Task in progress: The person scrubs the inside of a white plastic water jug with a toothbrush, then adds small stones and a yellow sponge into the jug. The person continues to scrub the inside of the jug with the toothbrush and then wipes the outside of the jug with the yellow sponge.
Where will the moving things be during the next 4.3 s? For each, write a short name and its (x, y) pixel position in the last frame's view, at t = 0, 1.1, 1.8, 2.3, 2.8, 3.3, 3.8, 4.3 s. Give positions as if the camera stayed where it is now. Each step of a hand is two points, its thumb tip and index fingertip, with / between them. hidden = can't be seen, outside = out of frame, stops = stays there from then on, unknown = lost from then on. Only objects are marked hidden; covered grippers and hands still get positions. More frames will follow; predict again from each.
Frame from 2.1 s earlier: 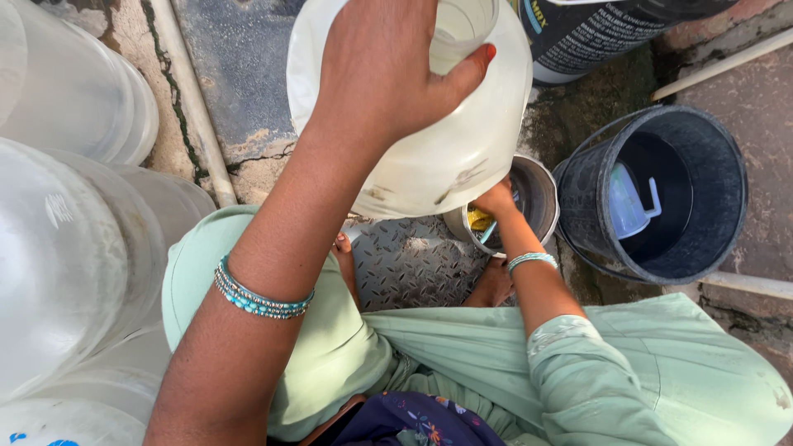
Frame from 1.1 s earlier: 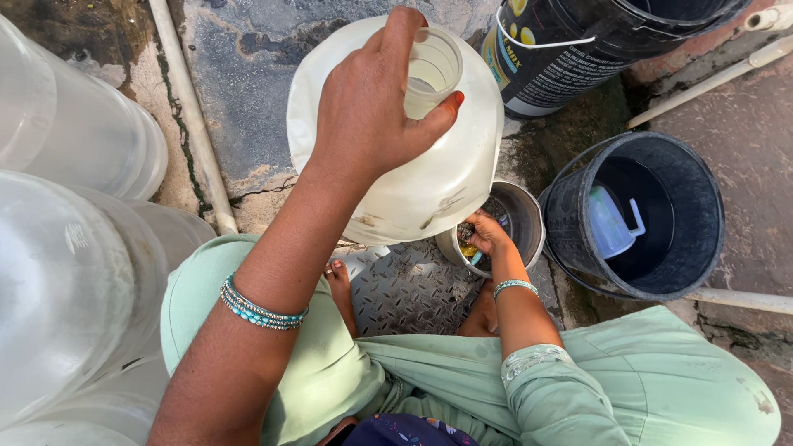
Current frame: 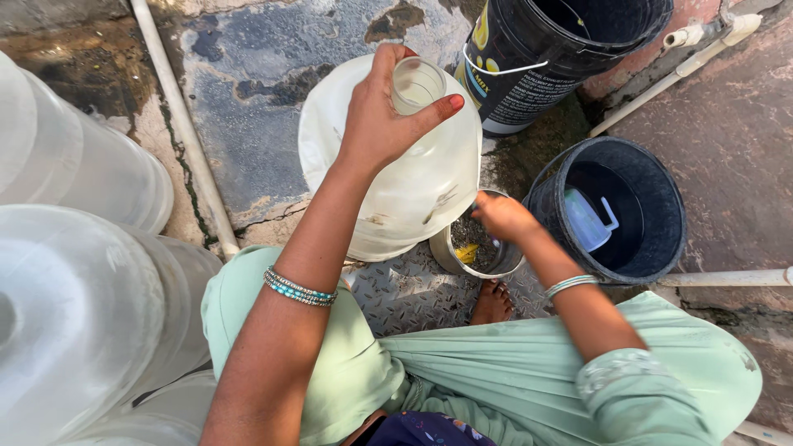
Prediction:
white plastic water jug: (392, 159) (404, 169) (407, 169) (404, 165) (409, 163) (414, 159) (420, 161) (426, 165)
purple and teal toothbrush: (493, 238) (487, 67) (445, 102) (487, 75) (499, 65) (528, 62) (511, 84) (497, 91)
left hand: (458, 106)/(413, 61) (456, 152)/(444, 113) (463, 150)/(447, 99) (459, 149)/(443, 106) (460, 146)/(439, 103) (462, 150)/(441, 102) (463, 154)/(444, 104) (467, 161)/(451, 110)
right hand: (490, 216)/(473, 197) outside/(514, 24) (485, 46)/(473, 69) (563, 13)/(538, 41) (565, 11)/(534, 36) (581, 1)/(543, 39) (513, 38)/(489, 66) (481, 55)/(462, 73)

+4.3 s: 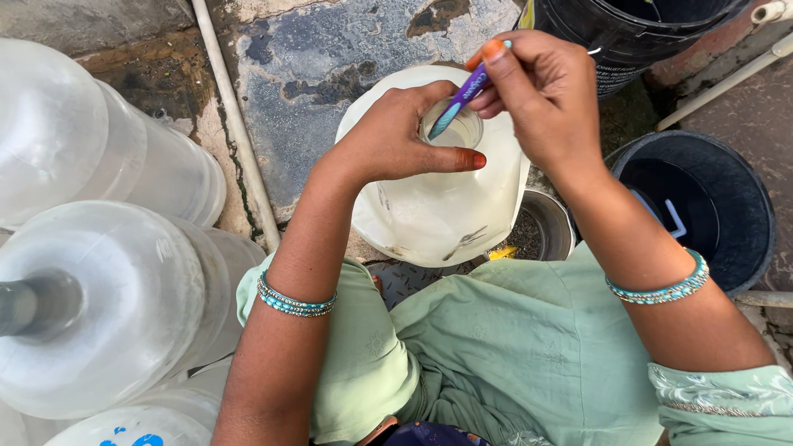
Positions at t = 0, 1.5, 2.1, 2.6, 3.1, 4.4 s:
white plastic water jug: (434, 171) (422, 174) (421, 172) (420, 174) (422, 176) (402, 179)
purple and teal toothbrush: (451, 111) (458, 128) (467, 127) (458, 137) (464, 128) (455, 142)
left hand: (476, 168)/(463, 111) (471, 179)/(468, 105) (474, 179)/(471, 104) (474, 183)/(467, 110) (470, 187)/(466, 118) (466, 201)/(462, 119)
right hand: (487, 52)/(471, 72) (473, 48)/(475, 83) (496, 42)/(488, 76) (475, 77)/(479, 103) (500, 68)/(494, 85) (468, 80)/(463, 100)

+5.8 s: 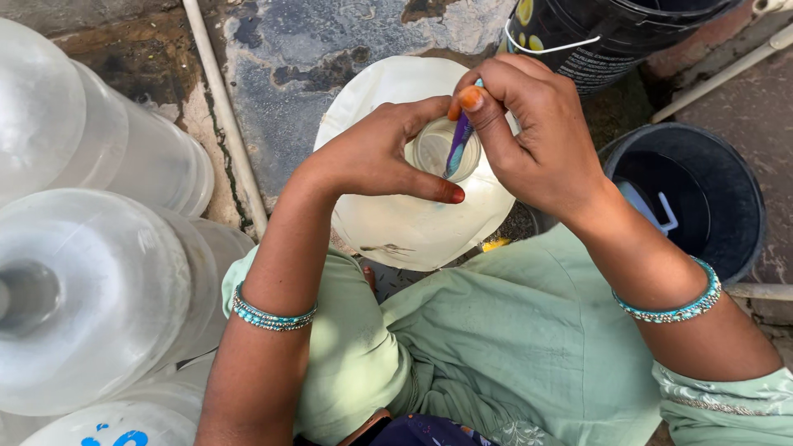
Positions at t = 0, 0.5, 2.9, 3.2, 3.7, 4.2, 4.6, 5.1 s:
purple and teal toothbrush: (458, 144) (451, 152) hidden (482, 108) (476, 108) (478, 124) (471, 121) (470, 137)
right hand: (477, 86)/(478, 108) (459, 96)/(465, 120) (403, 418)/(386, 412) (405, 420)/(390, 415) (451, 372)/(437, 331) (507, 130)/(497, 71) (515, 90)/(499, 91) (500, 92)/(497, 112)

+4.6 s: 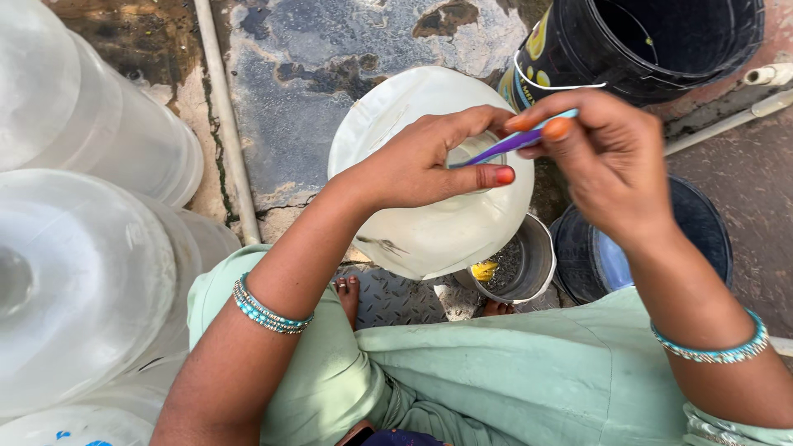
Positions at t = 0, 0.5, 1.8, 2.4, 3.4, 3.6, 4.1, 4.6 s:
white plastic water jug: (431, 173) (435, 176) (442, 183) (444, 178) stops
purple and teal toothbrush: (506, 145) (500, 160) (498, 180) (499, 148) (511, 163) (602, 173) (622, 186) (614, 154)
left hand: (506, 183)/(512, 131) (494, 216)/(506, 142) (471, 232)/(497, 178) (470, 217)/(510, 144) (460, 220)/(515, 154) (457, 220)/(514, 159) (457, 216)/(514, 158) (469, 218)/(517, 153)
right hand: (557, 121)/(536, 120) (540, 121)/(527, 139) (483, 150)/(489, 153) (543, 98)/(523, 112) (524, 131)/(521, 151) (605, 140)/(584, 155) (707, 156)/(662, 167) (656, 120)/(622, 128)

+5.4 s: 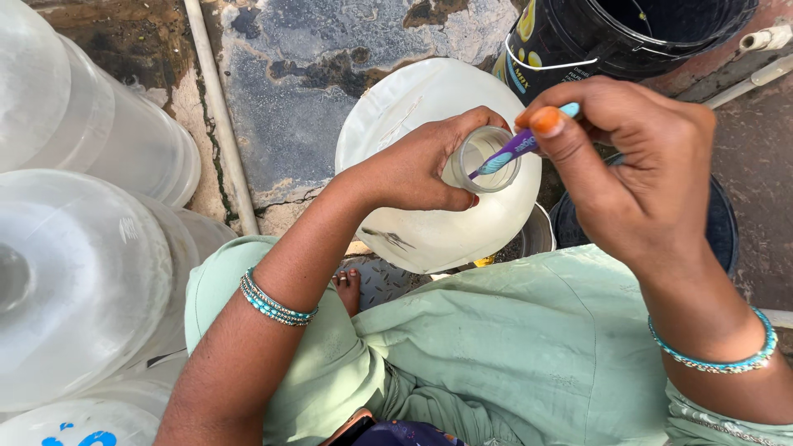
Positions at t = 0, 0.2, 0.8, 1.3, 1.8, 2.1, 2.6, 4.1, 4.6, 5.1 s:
white plastic water jug: (439, 167) (441, 165) (433, 173) (419, 166) (416, 169) (415, 171) (412, 167) (420, 163) (421, 161) (439, 163)
purple and teal toothbrush: (511, 151) (610, 179) (480, 156) (503, 130) (504, 118) (507, 114) (498, 106) (476, 132) (491, 129) (493, 135)
left hand: (471, 206)/(509, 133) (471, 208)/(508, 137) (472, 210)/(501, 105) (491, 145)/(498, 129) (490, 137)/(497, 125) (491, 133)/(499, 123) (479, 127)/(490, 123) (483, 186)/(488, 111) (484, 192)/(492, 118) (480, 197)/(495, 118)
right hand: (550, 110)/(549, 106) (620, 150)/(605, 146) (494, 123)/(488, 131) (508, 119)/(499, 105) (614, 308)/(621, 296) (704, 340)/(705, 341) (700, 292)/(712, 249) (511, 71)/(503, 91) (544, 76)/(536, 94) (522, 94)/(515, 101)

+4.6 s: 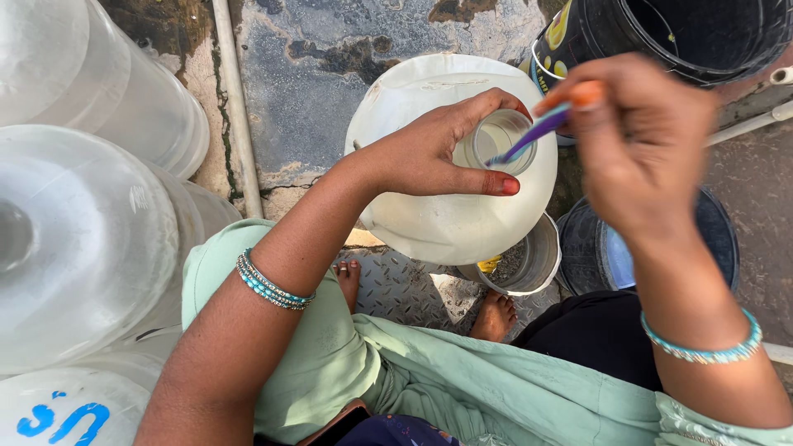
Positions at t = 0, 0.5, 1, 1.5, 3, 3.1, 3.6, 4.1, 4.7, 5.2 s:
white plastic water jug: (451, 160) (469, 163) (480, 172) (485, 173) (456, 176) (455, 175) (454, 167) stops
purple and teal toothbrush: (533, 135) (536, 141) (553, 155) (581, 160) (508, 185) (501, 179) (506, 136) (515, 128) (647, 159) (632, 190)
left hand: (514, 198)/(527, 123) (509, 202)/(530, 123) (510, 207)/(543, 134) (489, 197)/(536, 131) (488, 211)/(532, 148) (492, 213)/(532, 147) (495, 204)/(539, 126) (493, 185)/(531, 119) (470, 177)/(526, 129) (498, 197)/(535, 123)
right hand: (599, 85)/(584, 103) (573, 102)/(563, 108) (601, 115)/(587, 112) (616, 119)/(597, 112) (518, 172)/(510, 166) (513, 162)/(510, 160) (538, 74)/(518, 99) (545, 119)/(543, 105) (706, 129)/(656, 123) (710, 177)/(673, 164)

